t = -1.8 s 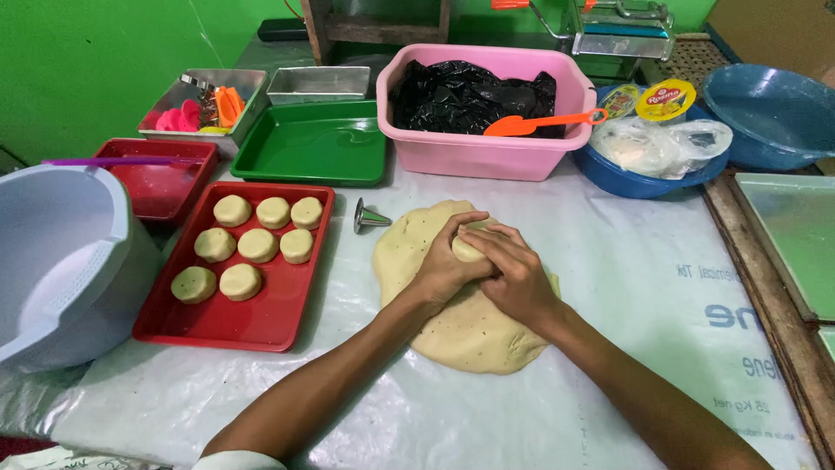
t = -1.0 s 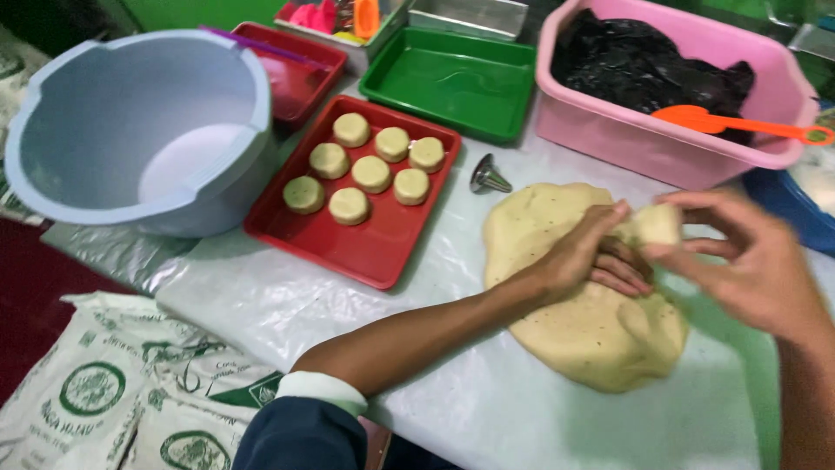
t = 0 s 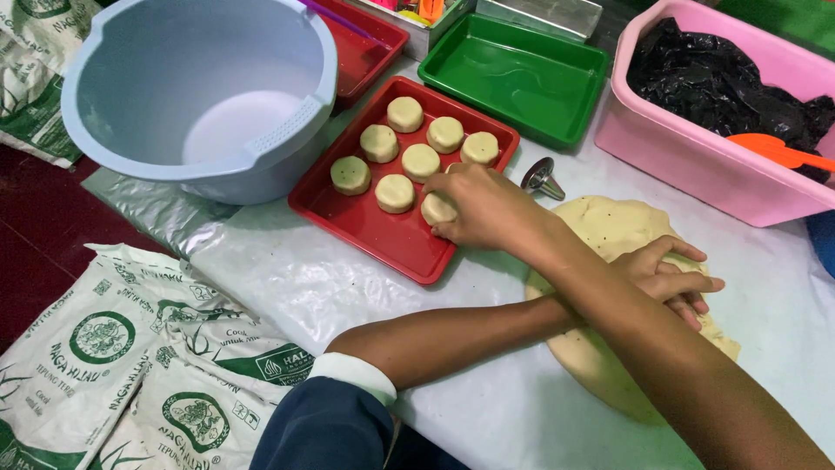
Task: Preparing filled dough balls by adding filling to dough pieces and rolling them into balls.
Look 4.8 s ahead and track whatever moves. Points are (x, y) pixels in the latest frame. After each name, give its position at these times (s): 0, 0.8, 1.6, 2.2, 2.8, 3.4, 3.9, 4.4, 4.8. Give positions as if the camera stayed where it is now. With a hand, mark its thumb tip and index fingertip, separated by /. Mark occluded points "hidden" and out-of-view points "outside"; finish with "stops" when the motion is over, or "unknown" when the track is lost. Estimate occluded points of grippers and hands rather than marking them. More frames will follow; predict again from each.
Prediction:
round dough ball: (440, 209) (313, 282) stops
palm-sized dough piece: hidden hidden hidden hidden (526, 238) (534, 236) (563, 228) (528, 216) (490, 255)
left hand: (710, 285)/(700, 261) (633, 255)/(656, 238) (511, 220)/(505, 210) (536, 246)/(512, 211) (516, 234)/(501, 207) (519, 234)/(502, 208) (520, 235)/(508, 213) (479, 204)/(501, 195) (498, 223)/(514, 222)
right hand: (448, 229)/(434, 195) (479, 192)/(475, 158) (512, 244)/(527, 210) (505, 235)/(526, 239) (511, 238)/(524, 235) (514, 226)/(526, 244) (582, 183)/(562, 220) (579, 185)/(532, 185) (488, 263)/(484, 238)

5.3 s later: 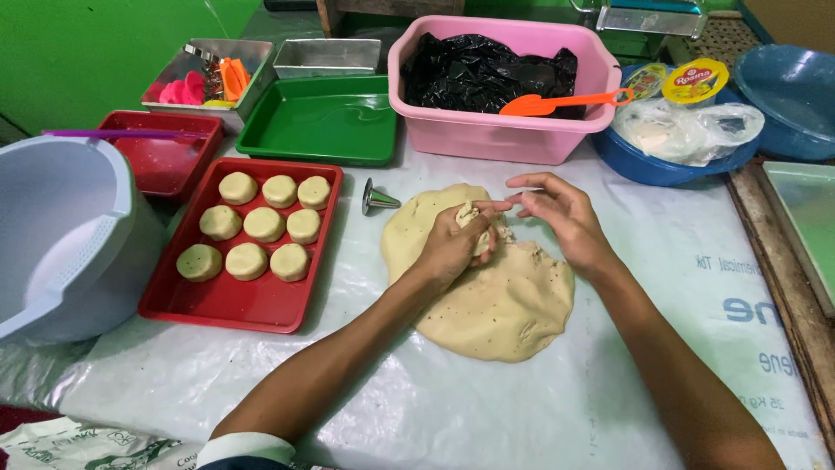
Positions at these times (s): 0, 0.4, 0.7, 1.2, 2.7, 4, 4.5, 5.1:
palm-sized dough piece: (475, 228) (473, 231) (484, 244) hidden (486, 259) (479, 246) stops
left hand: (492, 212)/(506, 206) (510, 211)/(495, 248) (491, 205)/(503, 238) (447, 190)/(526, 217) (513, 241)/(501, 269) (489, 226)/(507, 227) (499, 217)/(483, 260) (486, 211)/(489, 253)
right hand: (525, 197)/(511, 180) (533, 190)/(513, 192) (493, 227)/(490, 195) (504, 229)/(488, 226) (516, 252)/(494, 242) (542, 232)/(525, 208) (531, 232)/(527, 213) (543, 222)/(541, 203)

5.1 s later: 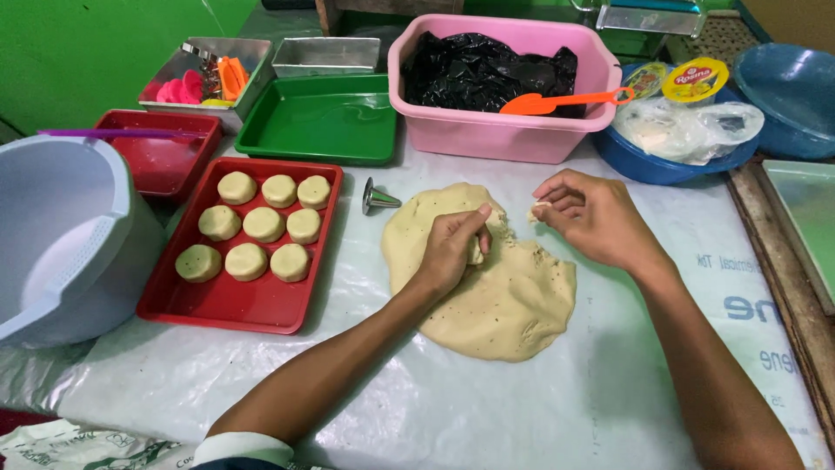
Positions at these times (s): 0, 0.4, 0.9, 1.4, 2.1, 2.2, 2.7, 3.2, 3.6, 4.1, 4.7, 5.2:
tiny dough scrap: (539, 211) (518, 231) hidden hidden hidden hidden hidden hidden hidden hidden hidden hidden
left hand: (484, 208)/(487, 249) (483, 208)/(487, 249) (485, 210)/(490, 252) (481, 206)/(489, 250) (481, 205)/(489, 247) (482, 205)/(490, 248) (505, 225)/(500, 228) (498, 219)/(498, 224) (492, 208)/(500, 222) (498, 221)/(500, 200) (493, 227)/(502, 206) (494, 234)/(503, 209)
right hand: (541, 219)/(539, 199) (524, 238)/(515, 230) (522, 241)/(510, 238) (512, 238)/(508, 224) (508, 250)/(507, 230) (508, 246)/(507, 231) (525, 243)/(511, 222) (530, 230)/(522, 208) (502, 244)/(493, 223) (517, 212)/(513, 196) (524, 206)/(518, 184) (526, 209)/(514, 187)

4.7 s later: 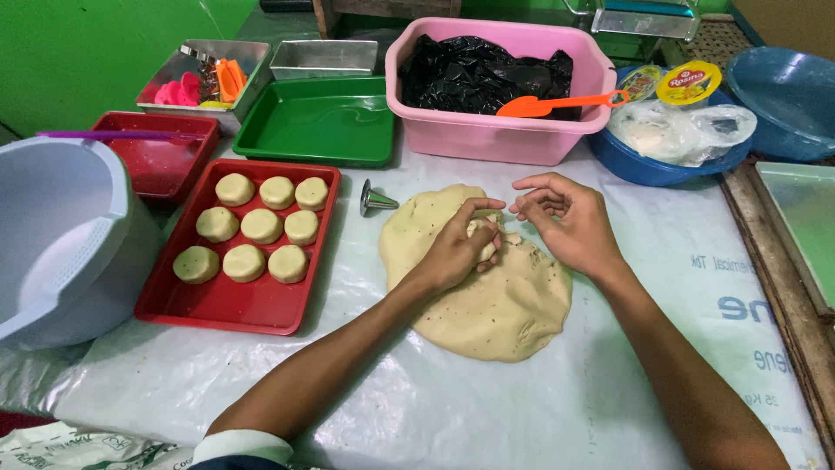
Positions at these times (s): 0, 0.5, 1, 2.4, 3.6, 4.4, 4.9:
palm-sized dough piece: (481, 242) (484, 239) (479, 251) (560, 228) (470, 238) (472, 236) (506, 238)
left hand: (493, 227)/(502, 206) (495, 234)/(503, 209) (493, 209)/(492, 260) (451, 189)/(525, 206) (508, 224)/(518, 219) (505, 217)/(486, 257) (450, 190)/(524, 215)
right hand: (523, 205)/(517, 184) (526, 208)/(514, 187) (523, 207)/(512, 189) (522, 202)/(546, 233) (473, 262)/(494, 178) (518, 213)/(502, 210) (476, 247)/(476, 213)

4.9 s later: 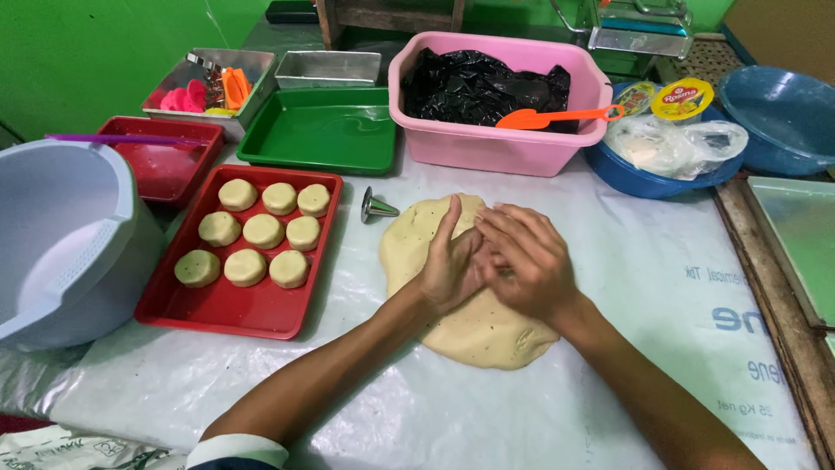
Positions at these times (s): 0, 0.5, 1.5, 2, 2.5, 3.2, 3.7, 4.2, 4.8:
palm-sized dough piece: (506, 246) (544, 249) (483, 262) (471, 250) (469, 250) (476, 253) (481, 257) (480, 260) (488, 255)
left hand: (450, 198)/(523, 223) (472, 202)/(516, 225) (514, 247)/(519, 237) (485, 217)/(500, 217) (496, 229)/(494, 238) (500, 237)/(498, 249) (509, 236)/(504, 251) (480, 243)/(494, 234) (495, 221)/(483, 284)
right hand: (476, 254)/(476, 221) (513, 220)/(537, 262) (459, 280)/(464, 218) (497, 260)/(501, 196) (511, 258)/(510, 243) (521, 250)/(517, 245) (487, 255)/(491, 224) (507, 227)/(507, 205) (507, 222)/(499, 226)

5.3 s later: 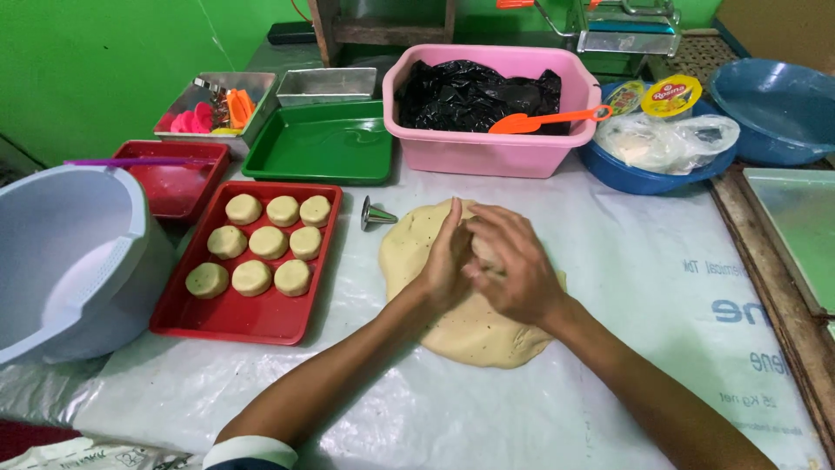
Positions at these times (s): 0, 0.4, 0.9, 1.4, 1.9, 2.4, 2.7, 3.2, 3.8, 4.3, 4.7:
palm-sized dough piece: (485, 252) (524, 244) (536, 245) (473, 246) (467, 251) (457, 243) (466, 244) (469, 251) (476, 265) stops
left hand: (457, 189)/(492, 218) (454, 204)/(512, 221) (462, 209)/(513, 224) (461, 212)/(504, 220) (491, 232)/(502, 230) (490, 229)/(483, 259) (496, 248)/(492, 237) (492, 243)/(500, 232) (487, 242)/(492, 225) (490, 243)/(488, 219) (483, 229)/(494, 223)
right hand: (465, 264)/(465, 226) (493, 228)/(493, 232) (507, 212)/(518, 256) (467, 262)/(463, 232) (476, 253)/(478, 196) (468, 252)/(470, 209) (471, 251)/(470, 215) (477, 241)/(471, 214) (487, 233)/(477, 210) stops

